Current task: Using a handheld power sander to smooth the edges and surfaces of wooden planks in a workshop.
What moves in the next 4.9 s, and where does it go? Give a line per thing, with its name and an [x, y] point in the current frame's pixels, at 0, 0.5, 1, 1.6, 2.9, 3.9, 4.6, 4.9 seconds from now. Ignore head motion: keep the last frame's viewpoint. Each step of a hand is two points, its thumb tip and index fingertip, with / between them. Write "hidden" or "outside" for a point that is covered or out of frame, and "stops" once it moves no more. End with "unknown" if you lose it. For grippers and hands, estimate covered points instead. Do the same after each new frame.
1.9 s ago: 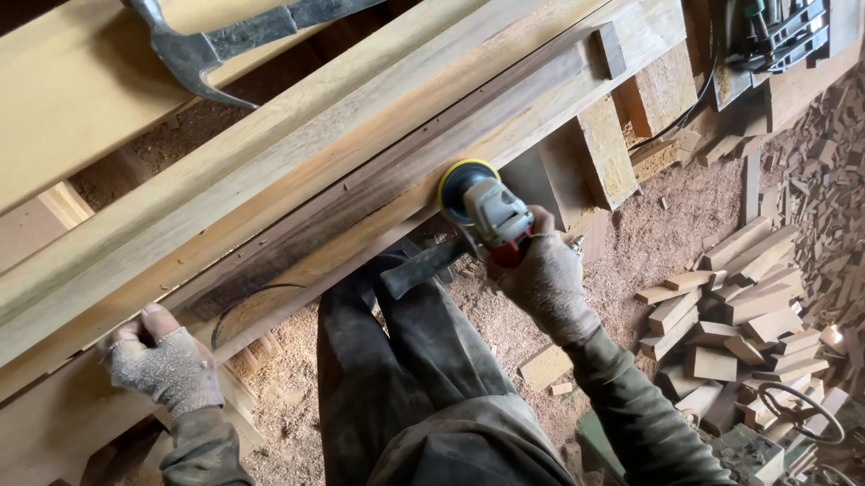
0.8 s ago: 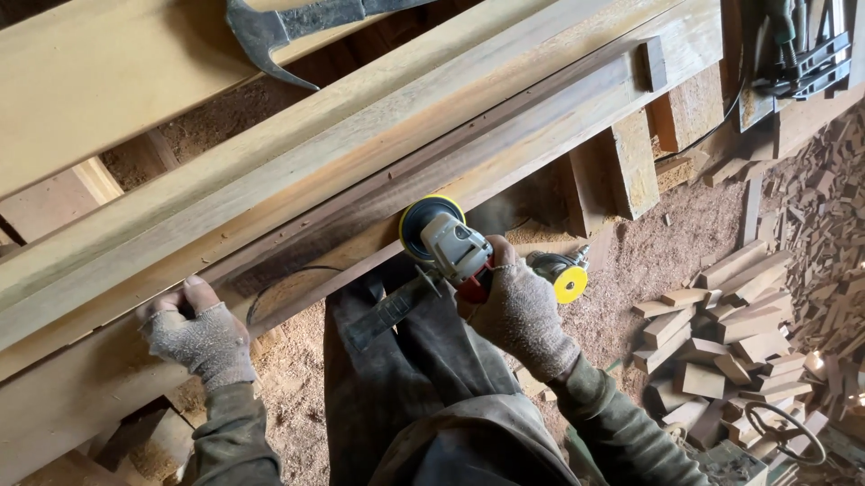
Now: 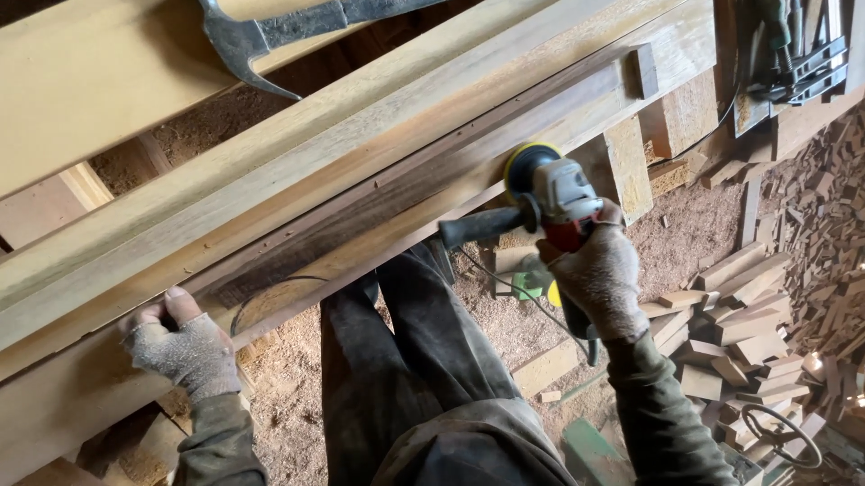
grey and red power sander with yellow disc: [565, 201] [392, 315] [499, 242] [462, 261] [376, 331] [351, 332] [385, 319] [370, 317]
tapered two-tone wooden piece with tenon ends: [430, 198] [469, 175] [467, 180] stops
left hand: [171, 292]/[181, 310] [222, 274]/[224, 292] [221, 274]/[223, 293] [222, 275]/[224, 292] [229, 299]/[217, 289] stops
right hand: [540, 250]/[591, 210] [409, 355]/[425, 293] [486, 286]/[526, 242] [461, 307]/[489, 253] [392, 368]/[408, 310] [363, 374]/[385, 316] [389, 368]/[416, 313] [374, 369]/[402, 310]

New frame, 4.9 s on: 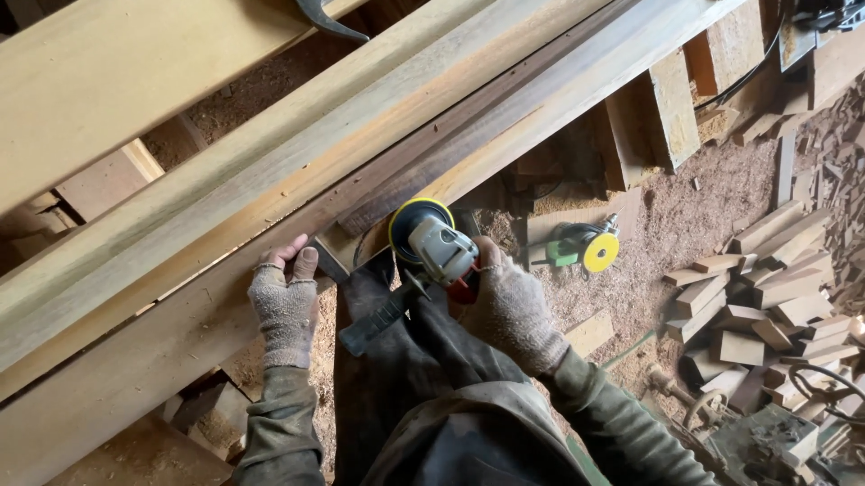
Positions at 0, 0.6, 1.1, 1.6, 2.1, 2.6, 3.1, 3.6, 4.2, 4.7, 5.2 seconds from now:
grey and red power sander with yellow disc: [445, 257] [435, 271] [472, 251] [498, 238] [523, 208] [488, 226] [570, 172] [455, 275] [456, 255] [487, 237] [482, 242]
tapered two-tone wooden piece with tenon ends: [534, 121] [532, 121] [529, 126] [533, 122] [533, 124] [530, 123] [527, 116] [548, 106] stops
left hand: [310, 245]/[300, 236] [311, 246]/[300, 234] [310, 246]/[299, 235] [312, 247]/[300, 237] [312, 250]/[303, 237] [314, 250]/[304, 239] [314, 252]/[303, 240] [346, 233]/[334, 224] stops
right hand: [454, 305]/[475, 248] [453, 312]/[468, 255] [484, 287]/[504, 234] [504, 280]/[524, 226] [523, 250]/[549, 202] [500, 266]/[515, 213] [559, 221]/[597, 178] [473, 317]/[489, 255] [470, 293]/[484, 236] [492, 284]/[517, 227] [492, 286]/[512, 229]

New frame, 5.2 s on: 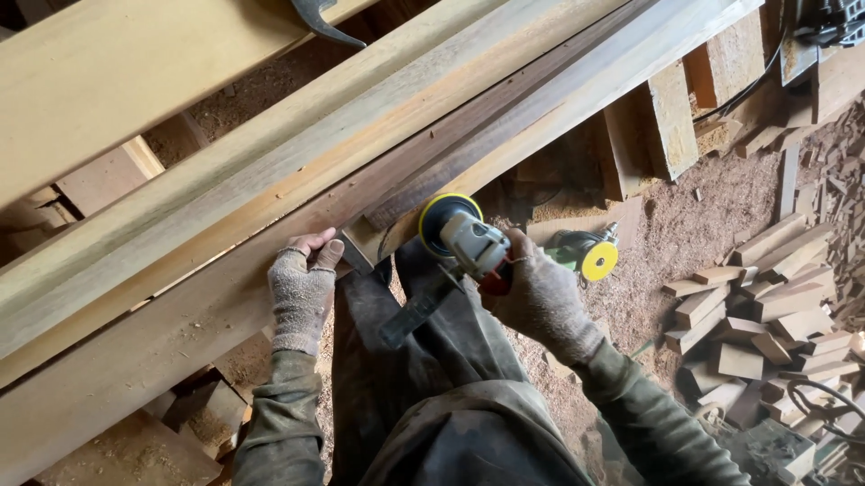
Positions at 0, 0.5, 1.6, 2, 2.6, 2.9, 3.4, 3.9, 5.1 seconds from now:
grey and red power sander with yellow disc: [477, 250] [459, 279] [462, 251] [513, 229] [451, 262] [497, 240] [442, 269] [442, 267] [443, 280]
right hand: [486, 293]/[508, 237] [477, 322]/[488, 260] [472, 297]/[492, 237] [503, 274]/[537, 227] [461, 303]/[483, 245] [490, 287]/[520, 235] [453, 313]/[474, 256] [452, 311]/[473, 257] [454, 326]/[472, 263]

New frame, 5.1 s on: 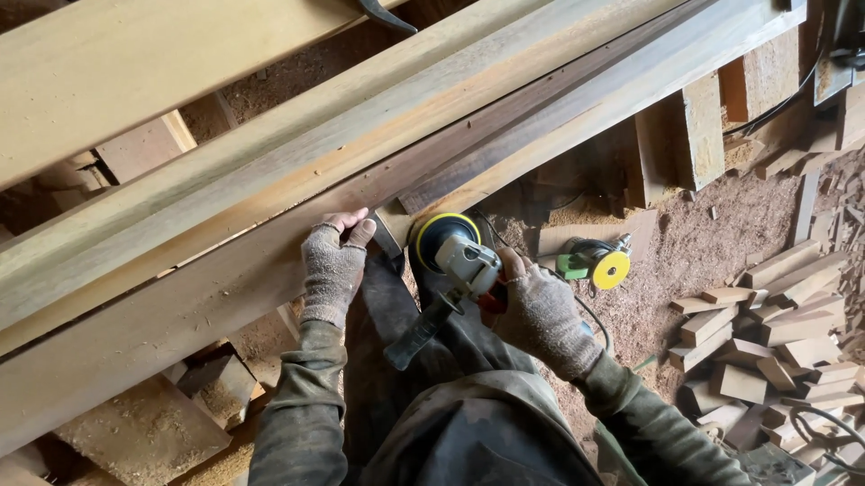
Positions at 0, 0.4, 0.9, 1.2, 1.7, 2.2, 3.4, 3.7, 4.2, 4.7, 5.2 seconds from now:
grey and red power sander with yellow disc: [469, 269] [473, 282] [462, 271] [515, 236] [515, 237] [514, 229] [815, 280] outside [779, 134] [758, 37] outside
tapered two-tone wooden piece with tenon ends: [588, 113] [589, 112] [591, 114] [590, 119] [585, 124] [591, 123] [624, 134] [583, 101] [564, 104] [564, 110] [570, 101]
left hand: [373, 216]/[363, 217] [372, 217]/[365, 213] [371, 215]/[363, 208] [373, 217]/[362, 214] [374, 219]/[364, 213] [372, 220]/[362, 211] [655, 323]/[674, 276] [493, 190]/[513, 102] [462, 186]/[457, 135] [453, 194]/[446, 154] [466, 195]/[460, 152]
right hand: [477, 315]/[499, 255] [489, 327]/[499, 270] [474, 315]/[494, 256] [517, 273]/[545, 230] [516, 277]/[545, 231] [514, 274]/[543, 224] [800, 281]/[806, 263] [862, 266]/[852, 252] [767, 167]/[818, 124] [764, 69]/[795, 23] [828, 21]/outside

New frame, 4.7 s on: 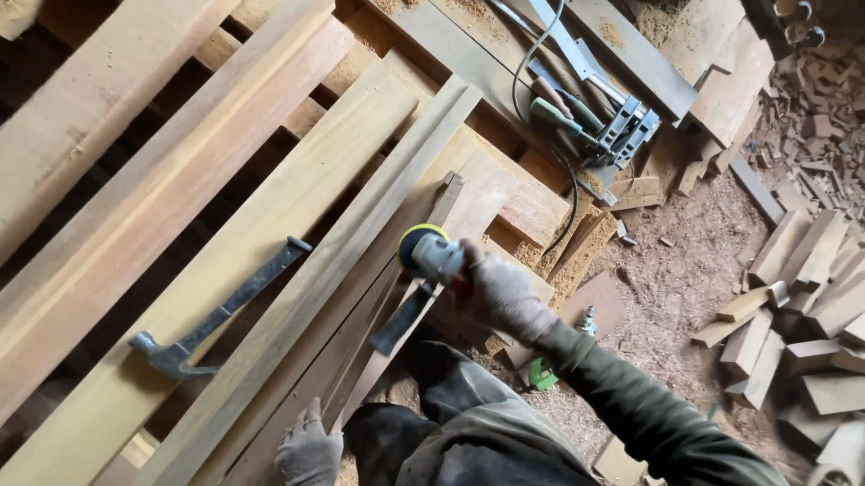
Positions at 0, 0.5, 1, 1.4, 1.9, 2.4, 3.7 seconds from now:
grey and red power sander with yellow disc: [442, 265] [471, 202] [386, 357] [423, 286] [476, 176] [431, 247] outside
tapered two-tone wooden piece with tenon ends: [392, 317] [385, 317] [356, 361] [365, 351] [381, 323] [364, 343] [332, 399]
left hand: [337, 421]/[314, 398] [341, 425]/[315, 399] [348, 413]/[302, 393] [336, 429]/[312, 408] [329, 443]/[310, 413] [342, 424]/[303, 404] outside
right hand: [457, 283]/[464, 242] [482, 233]/[489, 186] [410, 382]/[406, 332] [426, 315]/[440, 266] [480, 214]/[497, 168] [439, 292]/[451, 236] outside

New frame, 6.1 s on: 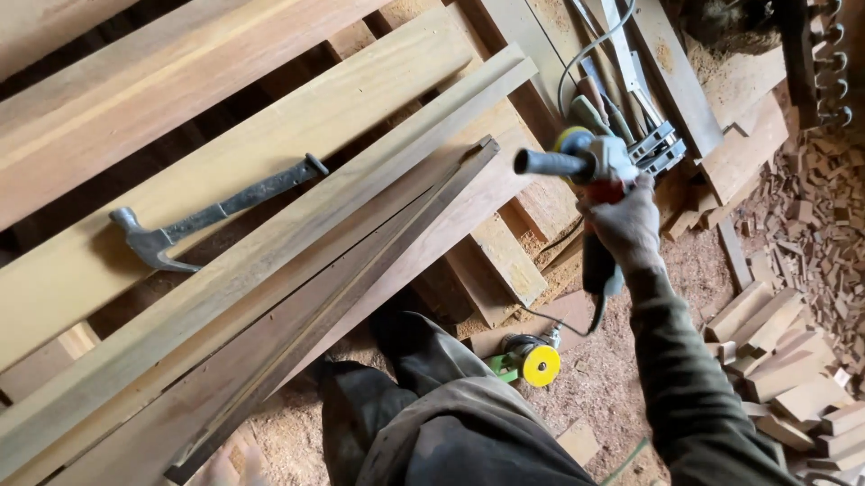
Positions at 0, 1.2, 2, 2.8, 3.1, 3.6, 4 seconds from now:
grey and red power sander with yellow disc: [608, 182] [590, 394] [378, 288] [486, 173] [399, 250] [468, 196] [399, 253]
tapered two-tone wooden piece with tenon ends: [345, 304] [333, 266] [326, 297] [336, 295] [326, 308] [329, 305] [316, 313]
left hand: [299, 433]/[265, 421] [311, 334]/[293, 269] [286, 352]/[250, 350] [285, 363]/[260, 361] [285, 361]/[256, 358] [287, 362]/[257, 360] [286, 369]/[240, 339]
right hand: [579, 204]/[620, 179] [561, 408]/[603, 393] [386, 317]/[399, 261] [487, 209]/[507, 160] [413, 276]/[423, 232] [478, 231]/[497, 180] [408, 285]/[419, 238]

